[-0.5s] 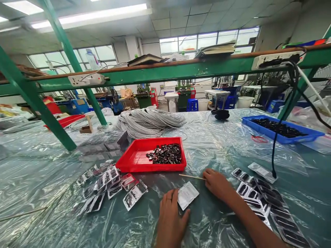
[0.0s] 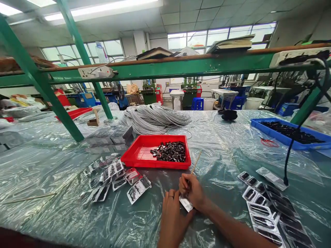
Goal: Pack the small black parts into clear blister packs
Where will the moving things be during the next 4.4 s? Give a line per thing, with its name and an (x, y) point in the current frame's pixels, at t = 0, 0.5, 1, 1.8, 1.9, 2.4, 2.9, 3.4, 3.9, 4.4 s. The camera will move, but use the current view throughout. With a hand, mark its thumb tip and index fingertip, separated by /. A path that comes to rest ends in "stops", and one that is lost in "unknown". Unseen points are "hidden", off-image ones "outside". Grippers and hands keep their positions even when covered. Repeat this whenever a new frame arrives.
clear blister pack with white card: (186, 203) (189, 198) (185, 199) (188, 200) (188, 200) (188, 201) (188, 196) (190, 194) (190, 191) (191, 196)
thin wooden stick: (193, 169) (188, 176) (199, 177) (192, 169) (193, 168) (191, 172) (198, 176) (199, 167) (207, 179) (195, 169)
left hand: (190, 208)/(183, 195) (187, 207)/(175, 182) (188, 209)/(179, 187) (191, 202)/(184, 192) (192, 202)/(185, 192) (190, 202)/(185, 193) (190, 202)/(185, 192) (192, 197)/(187, 189) (190, 197)/(186, 189) (193, 199)/(187, 190)
right hand: (184, 175)/(189, 188) (177, 185)/(183, 194) (189, 183)/(195, 196) (184, 180)/(188, 185) (185, 180)/(189, 185) (184, 171)/(190, 185) (192, 178)/(200, 192) (190, 170)/(194, 180) (196, 178)/(203, 190) (186, 171)/(192, 180)

